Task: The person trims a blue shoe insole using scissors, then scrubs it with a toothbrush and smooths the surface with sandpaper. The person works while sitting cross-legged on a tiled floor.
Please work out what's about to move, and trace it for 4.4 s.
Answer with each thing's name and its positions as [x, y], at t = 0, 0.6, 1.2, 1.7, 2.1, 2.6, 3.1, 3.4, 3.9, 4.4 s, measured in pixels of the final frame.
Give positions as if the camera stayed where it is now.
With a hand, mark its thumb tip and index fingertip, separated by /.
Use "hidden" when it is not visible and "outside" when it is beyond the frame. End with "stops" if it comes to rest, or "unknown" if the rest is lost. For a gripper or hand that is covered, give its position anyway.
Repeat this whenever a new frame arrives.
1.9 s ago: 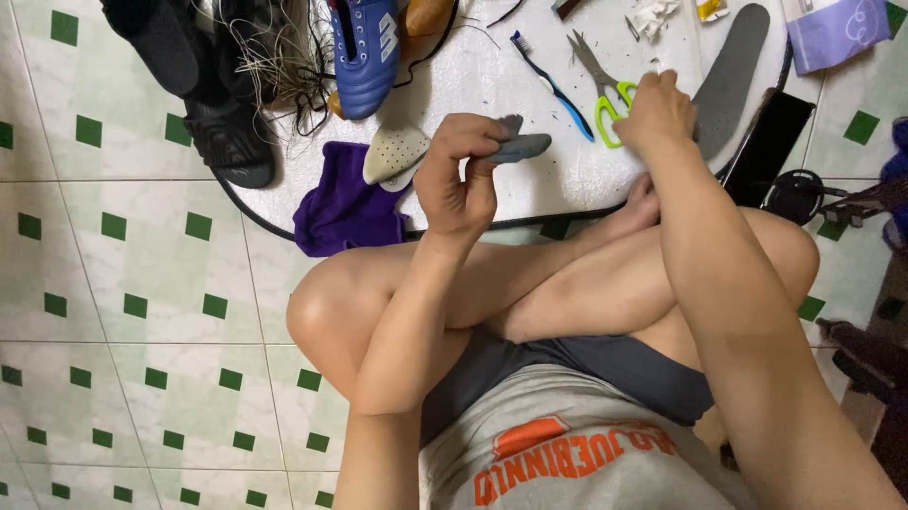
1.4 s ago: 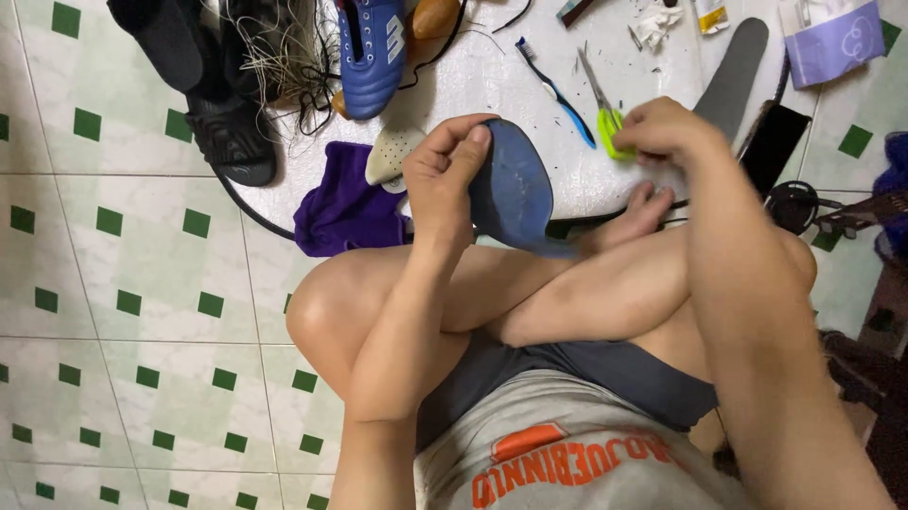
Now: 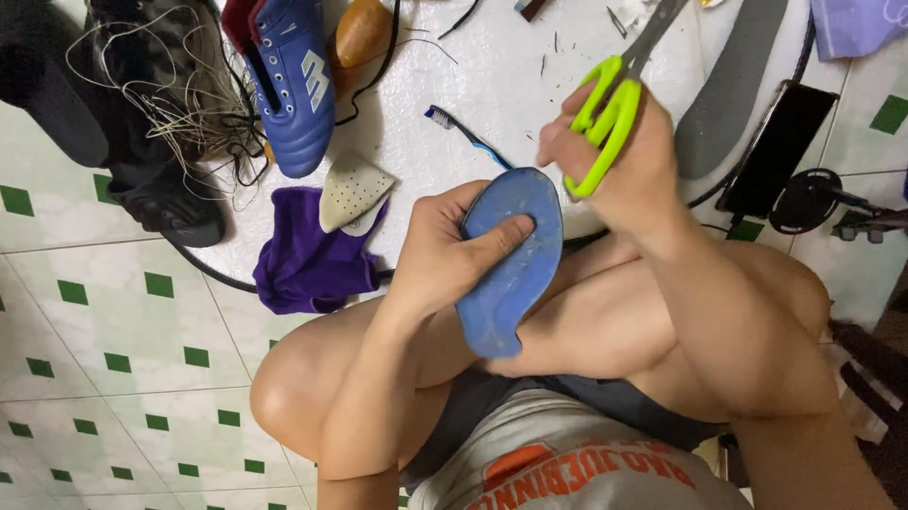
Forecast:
blue shoe insole: [511, 262] [474, 270] [468, 269] [470, 272] stops
green-handled scissors: [626, 74] [575, 179] [551, 188] [550, 188] [551, 189] [569, 177] [542, 185] [541, 184] [561, 167] [553, 179]
left hand: [523, 231]/[523, 209] [481, 225]/[482, 195] [475, 223]/[474, 193] [474, 227]/[475, 199] [474, 228]/[475, 201] [481, 226]/[482, 204] [483, 231]/[483, 206] stops
right hand: [558, 141]/[573, 108] [613, 209]/[600, 161] [567, 236]/[583, 179] [582, 224]/[587, 185] [591, 212]/[591, 184] [600, 207]/[592, 162] [551, 242]/[571, 176] [572, 221]/[575, 180] [580, 202]/[578, 178] [566, 226]/[590, 157]

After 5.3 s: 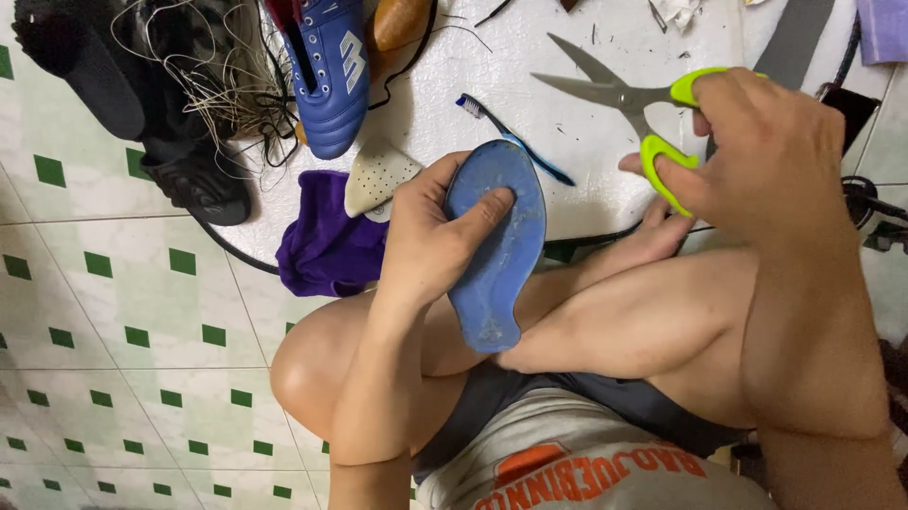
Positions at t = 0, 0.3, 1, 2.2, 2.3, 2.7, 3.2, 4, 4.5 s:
blue shoe insole: [497, 245] [496, 244] [499, 240] [495, 228] [497, 226] [524, 256] [527, 265] [520, 239] [510, 241]
green-handled scissors: [634, 103] [620, 121] [598, 194] [620, 102] [614, 112] [584, 126] [590, 119] [590, 163] [594, 167]
left hand: [504, 201]/[499, 167] [503, 199]/[496, 164] [506, 201]/[502, 172] [499, 188]/[495, 169] [500, 186]/[496, 171] [540, 222]/[538, 200] [546, 230]/[544, 207] [507, 192]/[519, 193] [497, 187]/[512, 185]
right hand: [634, 157]/[691, 110] [644, 174]/[659, 116] [627, 230]/[599, 234] [619, 182]/[653, 118] [617, 192]/[624, 143] [551, 190]/[568, 150] [554, 198]/[578, 144] [615, 210]/[644, 154] [626, 211]/[639, 157]

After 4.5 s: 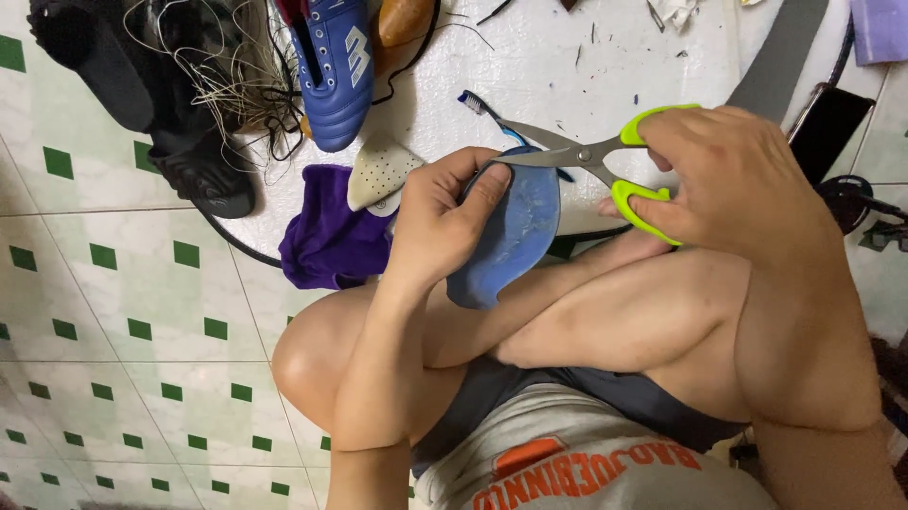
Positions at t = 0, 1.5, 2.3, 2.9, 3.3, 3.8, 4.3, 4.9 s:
blue shoe insole: [511, 228] [515, 225] [511, 230] [514, 207] stops
green-handled scissors: [596, 157] [597, 160] [592, 159] [603, 154] [593, 157] [618, 135] [589, 154] [616, 124]
left hand: [499, 174]/[513, 173] [502, 173]/[517, 172] [504, 177]/[518, 170] [497, 165]/[505, 155] stops
right hand: [627, 201]/[640, 147] [621, 209]/[629, 145] [634, 192]/[638, 160] [615, 227]/[630, 157] [606, 224]/[623, 163] [615, 203]/[637, 155] [603, 223]/[624, 166] [629, 171]/[633, 164]

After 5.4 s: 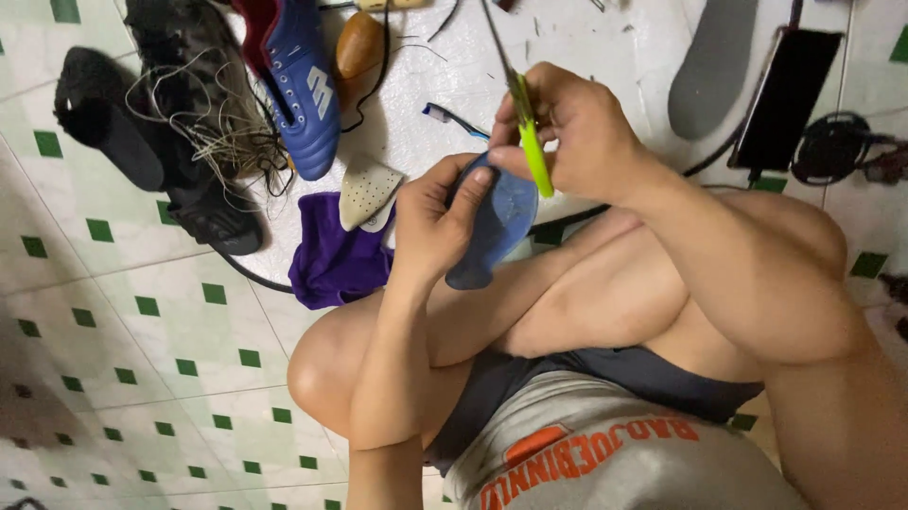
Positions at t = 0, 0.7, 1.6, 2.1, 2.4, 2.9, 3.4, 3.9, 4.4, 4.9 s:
blue shoe insole: [499, 215] [514, 229] [523, 225] [457, 159] [458, 159] [463, 153] [459, 159] [459, 161] [457, 158] [465, 160]
green-handled scissors: [516, 91] [542, 82] [555, 83] [501, 151] [502, 148] [507, 146] [505, 151] [504, 153] [507, 147] [513, 148]
left hand: [485, 176]/[492, 167] [489, 178]/[497, 169] [500, 188]/[505, 186] [399, 151]/[404, 135] [388, 148]/[399, 134] [397, 151]/[412, 136] [401, 155]/[410, 139] [404, 157]/[409, 141] [403, 154]/[408, 138] [408, 152]/[417, 135]
right hand: [500, 160]/[508, 119] [529, 153]/[533, 122] [538, 169]/[535, 145] [533, 188]/[552, 144] [535, 178]/[549, 132] [534, 165]/[559, 138] [535, 169]/[557, 145] [536, 176]/[555, 151] [545, 172]/[556, 145] [536, 169]/[558, 138]

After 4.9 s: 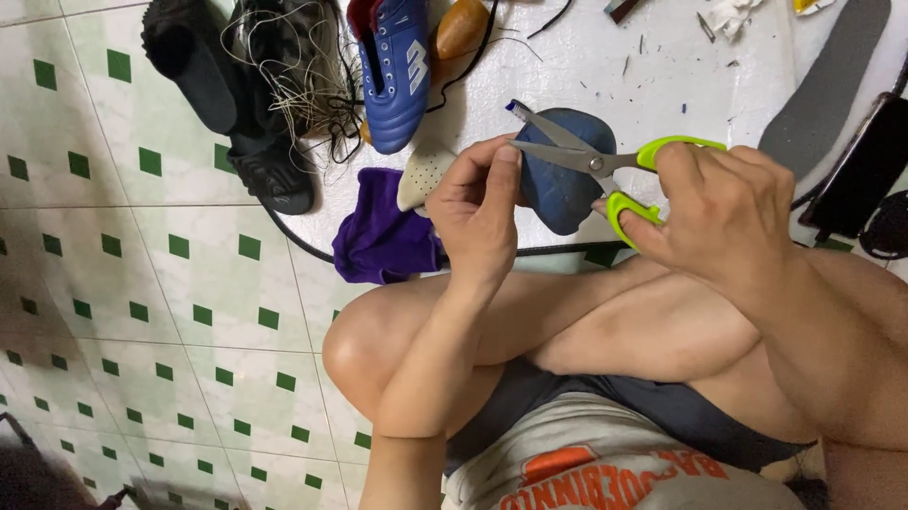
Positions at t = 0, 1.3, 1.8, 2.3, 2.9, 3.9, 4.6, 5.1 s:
blue shoe insole: [566, 174] [585, 210] [615, 190] [570, 210] [540, 212] [527, 219] [526, 206] [533, 216]
green-handled scissors: [606, 167] [651, 99] [696, 71] [655, 121] [635, 157] [630, 161] [619, 162] [613, 173]
left hand: [509, 157]/[519, 140] [556, 169]/[569, 164] [584, 190]/[586, 168] [542, 168]/[552, 164] [515, 158]/[531, 153] [507, 159]/[523, 155] [501, 154]/[517, 154] [513, 162]/[529, 154]
right hand: [625, 193]/[660, 165] [604, 192]/[626, 136] [638, 116]/[658, 103] [676, 191]/[695, 121] [662, 200]/[692, 154] [667, 199]/[679, 165] [651, 189]/[673, 152] [622, 220]/[658, 177]

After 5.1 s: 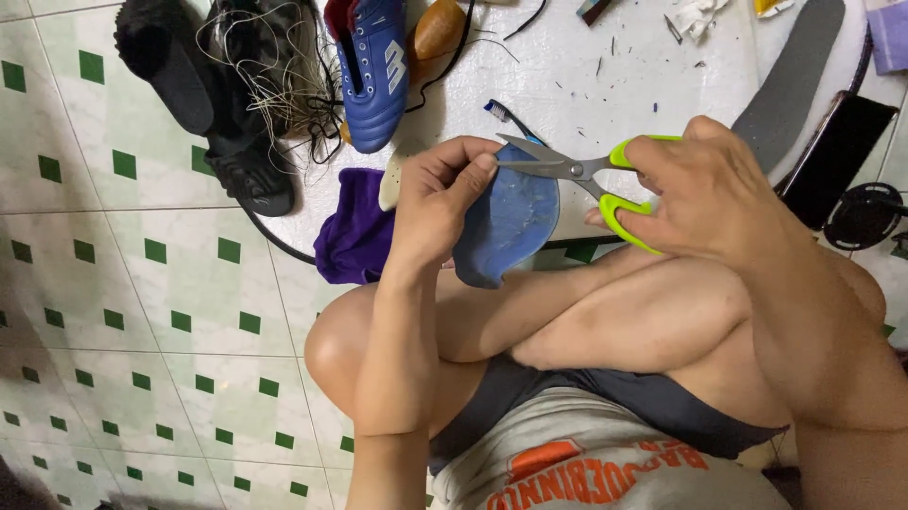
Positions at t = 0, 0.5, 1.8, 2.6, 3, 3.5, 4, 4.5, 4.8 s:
blue shoe insole: [511, 214] [521, 207] [533, 197] [543, 191] [540, 182] [549, 199] [571, 195] [628, 188] [608, 179]
green-handled scissors: [587, 171] [580, 172] [577, 170] [570, 177] [566, 167] [616, 88] [679, 71] [731, 113] [743, 135]
left hand: [489, 162]/[505, 153] [497, 163]/[506, 153] [504, 160]/[518, 149] [506, 159]/[525, 163] [502, 152]/[514, 144] [526, 155]/[535, 148] [561, 205]/[557, 172] [562, 270]/[552, 242] [497, 240]/[502, 227]
right hand: [598, 217]/[630, 175] [597, 211]/[621, 177] [590, 204]/[627, 170] [565, 225]/[616, 195] [571, 201]/[614, 191] [564, 179]/[587, 116] [626, 96]/[647, 87] [661, 111]/[685, 118] [673, 136]/[698, 135]

